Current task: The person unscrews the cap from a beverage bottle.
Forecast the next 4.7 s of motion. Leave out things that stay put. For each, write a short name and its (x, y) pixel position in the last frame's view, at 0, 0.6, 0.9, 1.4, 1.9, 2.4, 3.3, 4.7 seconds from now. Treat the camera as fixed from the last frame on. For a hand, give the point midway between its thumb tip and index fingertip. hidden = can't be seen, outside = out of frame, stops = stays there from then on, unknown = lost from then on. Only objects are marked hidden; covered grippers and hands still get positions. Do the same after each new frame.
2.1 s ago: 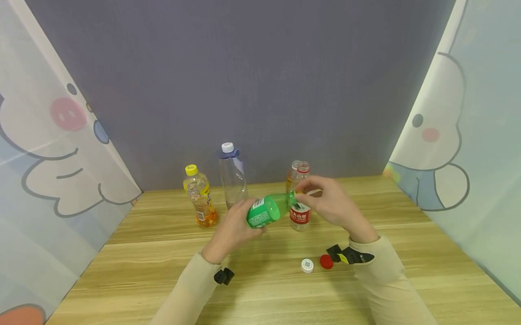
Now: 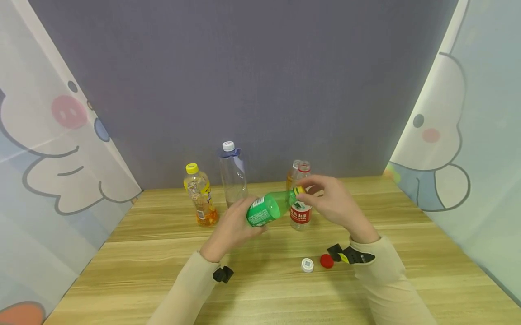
yellow soda bottle cap: (300, 192) (299, 194) (299, 195) (299, 195) (299, 193) (298, 194) (300, 191) (306, 212)
right hand: (297, 193) (297, 192) (298, 195) (297, 194) (298, 193) (296, 192) (299, 192) (306, 216)

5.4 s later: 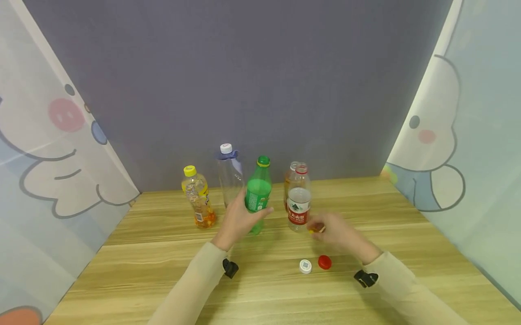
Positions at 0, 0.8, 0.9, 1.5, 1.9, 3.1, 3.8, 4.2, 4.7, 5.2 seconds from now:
green plastic soda bottle: (258, 197) (264, 192) (264, 190) (268, 185) (268, 184) (268, 180) stops
yellow soda bottle cap: (312, 231) (310, 245) (310, 246) (310, 249) stops
left hand: (263, 201) (268, 199) (268, 197) (271, 192) (271, 190) (271, 189) (258, 201) (233, 179) (228, 175) (228, 178)
right hand: (311, 238) (311, 255) (310, 256) (309, 259) (308, 257) (305, 250) (301, 242) (290, 237) (281, 230) (271, 210)

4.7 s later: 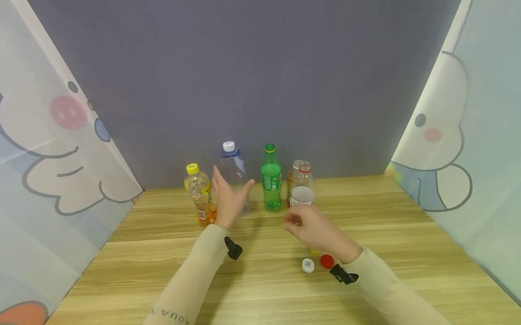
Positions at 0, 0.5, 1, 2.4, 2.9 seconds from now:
clear plastic bottle with blue neck: (234, 181) (234, 181) (236, 184) (247, 199) (250, 200)
white bottle cap: (229, 145) (229, 145) (230, 149) (260, 168) (273, 174)
left hand: (230, 173) (231, 177) (233, 181) (246, 200) (249, 203)
right hand: (284, 229) (273, 209) (271, 196) (279, 177) (279, 178)

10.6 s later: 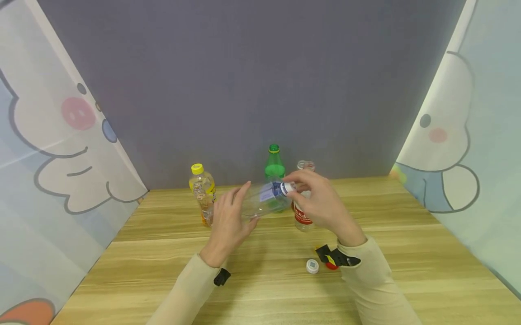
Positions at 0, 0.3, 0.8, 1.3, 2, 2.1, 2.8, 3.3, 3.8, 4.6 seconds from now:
left hand: (253, 204) (253, 205) (254, 204) (254, 205) (254, 204) (254, 204) (253, 204) (253, 204) (250, 202) (243, 197)

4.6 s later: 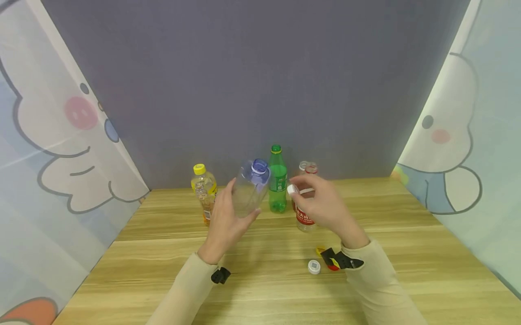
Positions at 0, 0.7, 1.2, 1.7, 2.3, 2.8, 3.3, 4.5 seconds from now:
clear plastic bottle with blue neck: (247, 196) (245, 195) (243, 194) (243, 193) (243, 189) (245, 186) (247, 183) (243, 181)
white bottle cap: (292, 190) (293, 210) (293, 227) (294, 242) (295, 249) stops
left hand: (245, 197) (244, 197) (243, 195) (242, 194) (243, 189) (243, 184) (247, 182) (240, 178)
right hand: (291, 191) (292, 214) (291, 232) (294, 247) (296, 258) stops

